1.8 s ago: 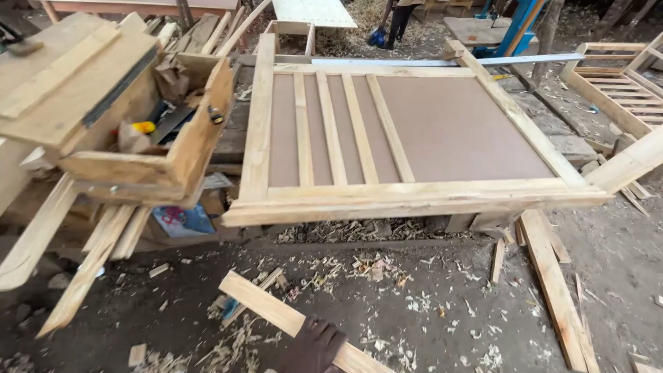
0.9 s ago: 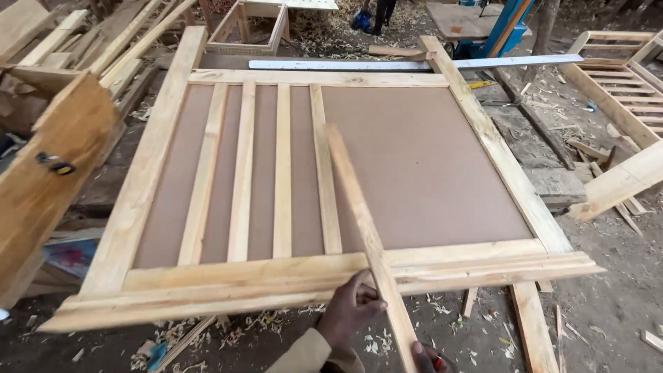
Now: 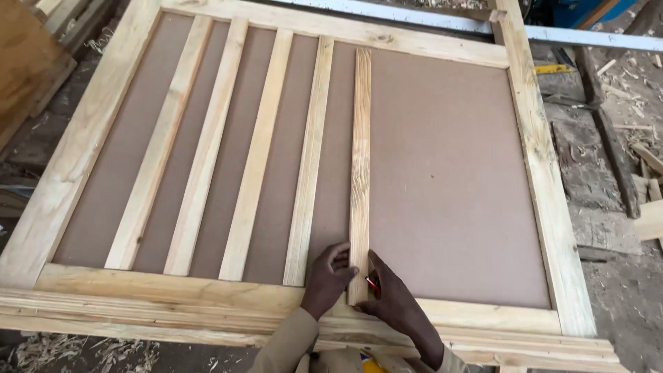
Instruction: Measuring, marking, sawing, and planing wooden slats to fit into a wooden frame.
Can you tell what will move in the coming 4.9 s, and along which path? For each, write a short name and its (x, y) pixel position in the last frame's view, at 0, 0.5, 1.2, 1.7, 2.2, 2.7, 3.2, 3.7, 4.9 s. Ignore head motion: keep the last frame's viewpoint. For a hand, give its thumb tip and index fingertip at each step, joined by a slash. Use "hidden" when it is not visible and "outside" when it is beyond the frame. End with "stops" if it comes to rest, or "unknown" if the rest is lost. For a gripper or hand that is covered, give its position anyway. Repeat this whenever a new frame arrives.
wooden slat with strong wavy grain: (360, 169) (364, 177) (362, 184) (363, 176) (360, 170) (360, 162) (353, 157) (358, 146) (358, 164)
red pencil: (371, 283) (377, 279) (374, 284) (377, 278) (375, 276) (379, 249) (376, 248) (376, 244) (377, 255)
left hand: (357, 268)/(351, 243) (354, 263)/(345, 238) (355, 286)/(350, 256) (358, 286)/(348, 261) (355, 278)/(346, 261) (351, 285)/(344, 271) (350, 284)/(340, 281) (346, 278)/(337, 278) (309, 246)/(288, 216)
right hand: (356, 307)/(371, 251) (359, 292)/(371, 252) (364, 287)/(370, 260) (364, 296)/(370, 271) (360, 291)/(363, 264) (341, 232)/(368, 216) (340, 230)/(363, 221) (339, 222)/(364, 220) (340, 233)/(365, 221)

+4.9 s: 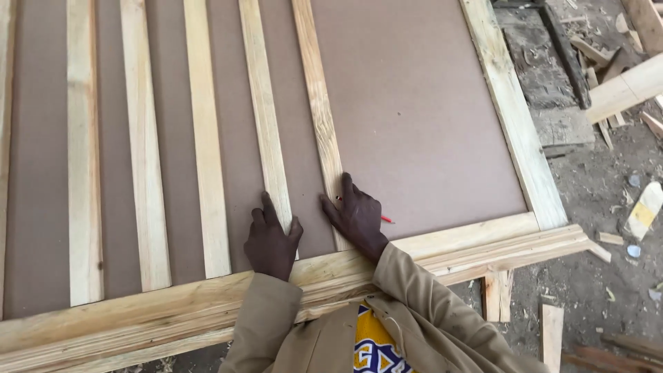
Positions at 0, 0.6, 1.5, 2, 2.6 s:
wooden slat with strong wavy grain: (323, 119) (313, 111) (311, 113) (309, 110) (307, 110)
smooth yellowish wooden slat: (205, 135) (205, 135) (185, 134) (188, 136) (193, 133)
left hand: (294, 219)/(263, 194) (291, 232)/(260, 205) (241, 227)/(202, 214) (228, 220)/(202, 211) (232, 220)/(207, 211)

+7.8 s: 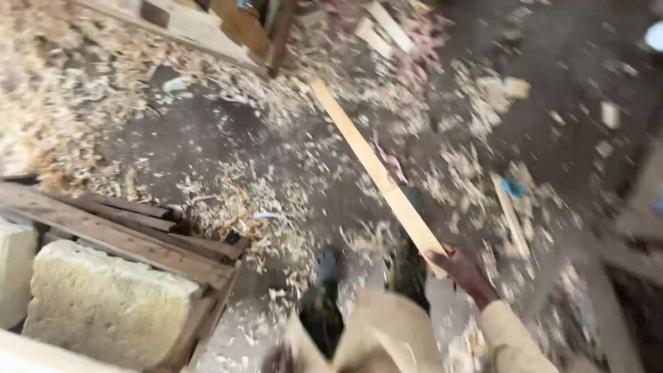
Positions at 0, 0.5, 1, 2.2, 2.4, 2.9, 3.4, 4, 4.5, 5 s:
wooden slat with a dark edge knot: (380, 178) outside outside outside outside outside outside outside outside outside
right hand: (422, 252)/(428, 263) outside outside outside outside outside outside outside outside outside

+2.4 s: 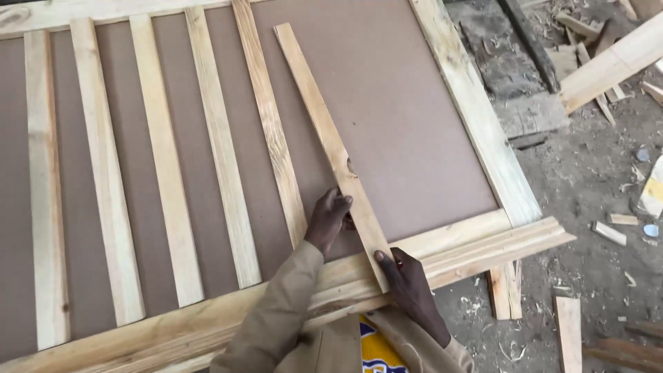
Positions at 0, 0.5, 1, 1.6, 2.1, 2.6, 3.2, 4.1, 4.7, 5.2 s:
wooden slat with a dark edge knot: (338, 157) (328, 134) (325, 130) (329, 131) (312, 174) (295, 239) outside outside outside hidden
red pencil: hidden (390, 261) (378, 224) (382, 234) (369, 284) (394, 291) outside outside outside outside
left hand: (352, 192)/(352, 192) (349, 196)/(345, 181) (340, 190)/(337, 185) (346, 207)/(351, 208) (330, 234)/(334, 208) (341, 365)/(338, 312) outside outside outside outside
right hand: (377, 246)/(391, 267) (368, 215)/(363, 224) (366, 240)/(360, 218) (358, 251)/(373, 224) (342, 291)/(346, 288) (368, 306)/(369, 309) outside outside outside outside

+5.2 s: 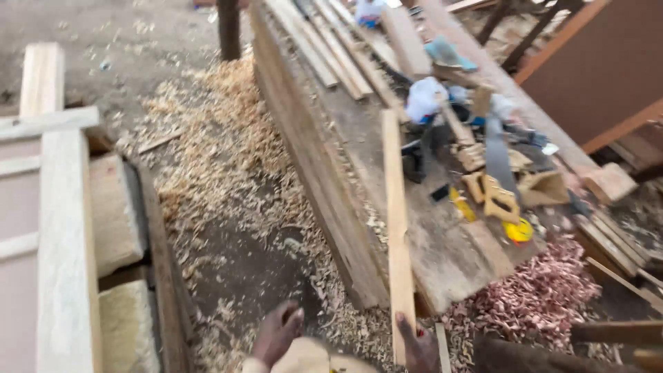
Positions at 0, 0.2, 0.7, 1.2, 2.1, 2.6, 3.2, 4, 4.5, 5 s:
wooden slat with a dark edge knot: (397, 223) (378, 172) (358, 63) (352, 35) outside stops
red pencil: (420, 332) (407, 272) (402, 141) hidden hidden (350, 65) (348, 76) (345, 167) (325, 110) (342, 55)
long slat shading from white to tan: (329, 50) (329, 50) (329, 50) (329, 50) (329, 50) (329, 50) (302, 48) (312, 66) (310, 47) (304, 16)
left hand: (301, 315)/(302, 312) (292, 249)/(290, 246) (265, 181)/(265, 190) (278, 63)/(282, 74) (296, 21)/(297, 26) (295, 34)/(295, 38) (296, 16)/(294, 23) outside (306, 3)/(307, 12) outside
right hand: (401, 315)/(403, 342) (385, 257)/(388, 279) (387, 138)/(400, 144) (400, 127)/(400, 126) (331, 54)/(358, 60) (336, 62)/(368, 64) (362, 67)/(360, 74) (367, 167)/(357, 164) (347, 98)/(354, 113) (338, 44)/(357, 58)

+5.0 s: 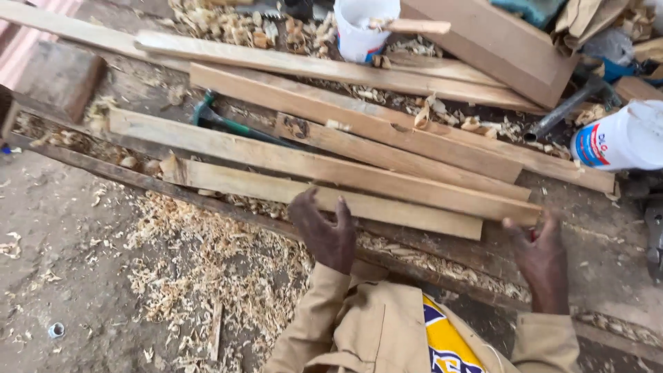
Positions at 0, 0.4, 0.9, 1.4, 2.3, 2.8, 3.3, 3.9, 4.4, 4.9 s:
wooden slat with a dark edge knot: (357, 125) (357, 125) (316, 103) (298, 112) stops
red pencil: (534, 235) (499, 229) (506, 181) (492, 148) (471, 98) (445, 107) (418, 116) (455, 120) (490, 124) (490, 180)
long slat shading from white to tan: (326, 168) (279, 166) (270, 155) stops
long pale slat with a streaked end: (342, 73) (342, 73) (342, 73) (342, 73) (342, 73) (289, 58) (305, 79) (300, 75) (286, 79) (265, 108)
left hand: (337, 196)/(318, 188) (319, 180)/(306, 165) (337, 165)/(337, 156) (377, 176)/(377, 168) (372, 176)/(365, 177) (377, 172)/(371, 172) (379, 169)/(376, 168) (375, 168)/(373, 168) (378, 169)/(376, 169) (322, 139)/(336, 124)
right hand: (504, 218)/(540, 204) (473, 217)/(487, 220) (479, 175)/(495, 159) (487, 156)/(507, 131) (464, 102)/(462, 87) (436, 92)/(431, 80) (361, 105)/(370, 78) (439, 124)/(443, 99) (425, 141)/(441, 114) (419, 202)/(438, 181)

